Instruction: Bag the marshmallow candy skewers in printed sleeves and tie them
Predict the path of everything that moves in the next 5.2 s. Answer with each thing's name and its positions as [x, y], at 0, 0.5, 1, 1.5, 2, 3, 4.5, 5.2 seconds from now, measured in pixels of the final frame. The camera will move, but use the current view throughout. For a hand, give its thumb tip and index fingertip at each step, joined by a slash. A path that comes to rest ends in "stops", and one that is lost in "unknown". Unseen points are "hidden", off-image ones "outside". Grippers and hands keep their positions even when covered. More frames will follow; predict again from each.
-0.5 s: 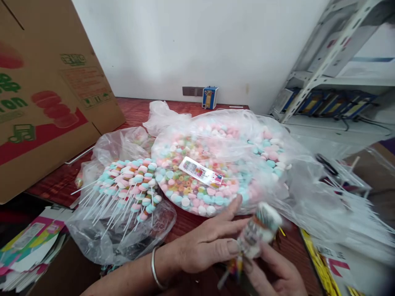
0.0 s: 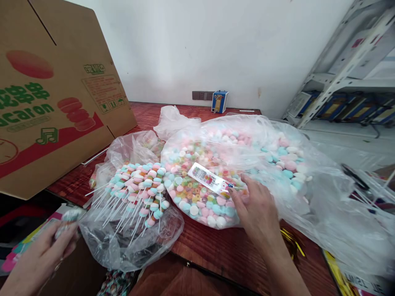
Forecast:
clear printed candy sleeve: hidden [207, 181] [238, 188] [218, 197] [216, 193] [217, 189] [221, 200] [216, 203]
right hand: [232, 187]/[239, 176] [232, 180]/[226, 175] [245, 190]/[236, 182] [241, 202]/[246, 221] [261, 227]/[247, 208] [242, 206]/[243, 198] [246, 215]/[239, 211] [245, 219]/[238, 223]

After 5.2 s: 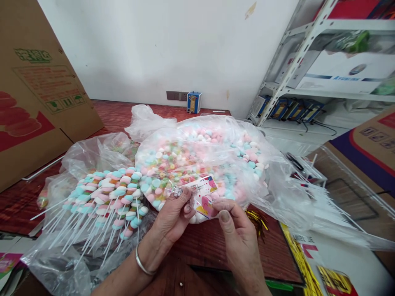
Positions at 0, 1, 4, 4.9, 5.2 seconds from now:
pastel marshmallow skewer: hidden hidden [210, 198] [215, 194] [219, 198]
clear printed candy sleeve: [194, 200] [70, 198] [195, 167] [203, 172] [207, 174]
left hand: [193, 188]/[188, 200] [40, 197]/[37, 214] [203, 162]/[202, 168] [207, 165]/[209, 169] [213, 170]/[216, 174]
right hand: [219, 209]/[214, 214] [114, 220]/[115, 224] [230, 225]/[219, 238] [228, 226]/[224, 217] [234, 222]/[222, 239]

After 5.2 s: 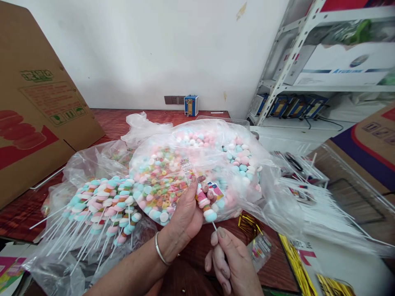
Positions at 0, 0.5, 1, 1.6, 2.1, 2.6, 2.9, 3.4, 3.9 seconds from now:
pastel marshmallow skewer: [205, 205] [207, 206] [211, 203] [217, 201] [212, 202] [211, 204] [215, 203] [207, 206] [198, 212]
clear printed candy sleeve: [193, 181] [194, 181] [196, 176] [199, 171] [198, 181] [199, 178] [206, 180] [202, 182] [189, 190]
clear printed candy sleeve: hidden hidden hidden hidden [267, 286] [267, 286] [267, 286] [239, 255] [210, 239]
left hand: [198, 176]/[203, 180] [200, 179]/[204, 185] [210, 185]/[214, 185] [219, 185]/[220, 184] [203, 171]/[202, 176] [204, 171]/[205, 178] [210, 177]/[213, 186] [205, 181]/[210, 191] [193, 189]/[199, 198]
right hand: [220, 229]/[209, 246] [224, 232]/[219, 225] [225, 225]/[213, 233] [229, 225]/[222, 223] [219, 225]/[213, 227] [222, 227]/[218, 230] [223, 222]/[217, 235] [250, 276]/[250, 267] [224, 254]/[212, 243]

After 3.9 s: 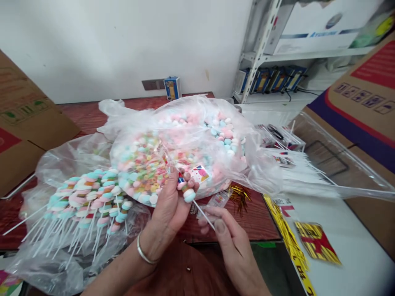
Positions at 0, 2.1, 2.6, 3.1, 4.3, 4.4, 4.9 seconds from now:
pastel marshmallow skewer: [184, 187] [185, 177] [197, 184] [209, 187] [236, 202] [235, 201] [233, 188]
clear printed candy sleeve: [173, 168] [183, 173] [196, 181] [209, 187] [236, 202] [235, 201] [233, 188]
clear printed candy sleeve: [199, 209] hidden hidden [215, 215] hidden hidden hidden
left hand: [177, 167]/[183, 174] [198, 192]/[207, 197] [206, 206]/[207, 214] [210, 208]/[214, 211] [217, 214]/[225, 217] [217, 212]/[224, 215] [227, 200]/[224, 204]
right hand: [212, 218]/[201, 212] [199, 204]/[196, 202] [205, 212]/[202, 218] [226, 213]/[223, 215] [228, 212]/[225, 222] [227, 211]/[224, 218] [227, 203]/[229, 199]

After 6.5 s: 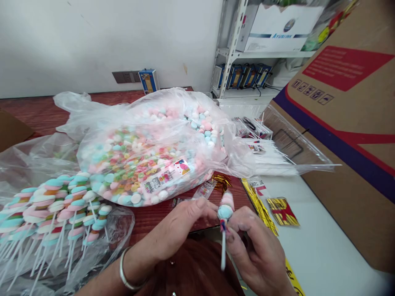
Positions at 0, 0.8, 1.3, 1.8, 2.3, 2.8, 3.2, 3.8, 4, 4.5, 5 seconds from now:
pastel marshmallow skewer: [226, 208] [105, 196] hidden hidden hidden hidden hidden hidden hidden hidden hidden
clear printed candy sleeve: [226, 208] [105, 196] hidden hidden hidden hidden hidden hidden hidden hidden hidden
clear printed candy sleeve: [164, 177] [164, 177] [164, 177] [164, 177] [186, 207] [191, 199] [191, 195] [136, 208] [139, 209] [152, 182] [141, 192]
clear printed candy sleeve: [183, 202] [176, 208] [180, 204] [164, 214] stops
left hand: [208, 200]/[226, 224] [113, 210]/[116, 194] unknown
right hand: [229, 228]/[231, 239] [195, 209]/[191, 210] [197, 195]/[197, 200] [182, 163]/[185, 157] [209, 192]/[209, 194] [213, 193]/[211, 194] [207, 200]/[205, 193] [171, 196]/[172, 223] [165, 204]/[167, 214] [173, 182]/[173, 188] [169, 186]/[166, 198]

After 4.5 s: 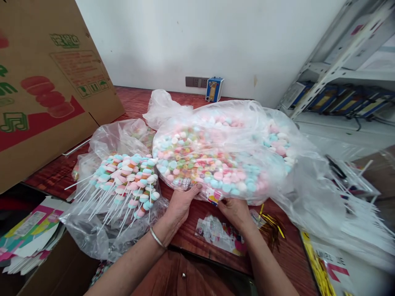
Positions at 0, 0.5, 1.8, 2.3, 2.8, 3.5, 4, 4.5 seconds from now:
clear printed candy sleeve: [199, 190] [191, 198] [122, 197] [166, 191] [174, 198] [179, 191] [181, 189] [183, 189]
pastel marshmallow skewer: hidden hidden [157, 178] [176, 200] [199, 227] [199, 217] stops
left hand: [201, 182]/[197, 170] [196, 192]/[194, 186] [101, 191]/[109, 189] [156, 186]/[157, 188] [175, 188]/[173, 186] [192, 181]/[186, 184] [190, 179]/[190, 188] [195, 179]/[193, 187]
right hand: [216, 198]/[213, 203] [220, 206]/[210, 214] [162, 206]/[160, 207] unknown

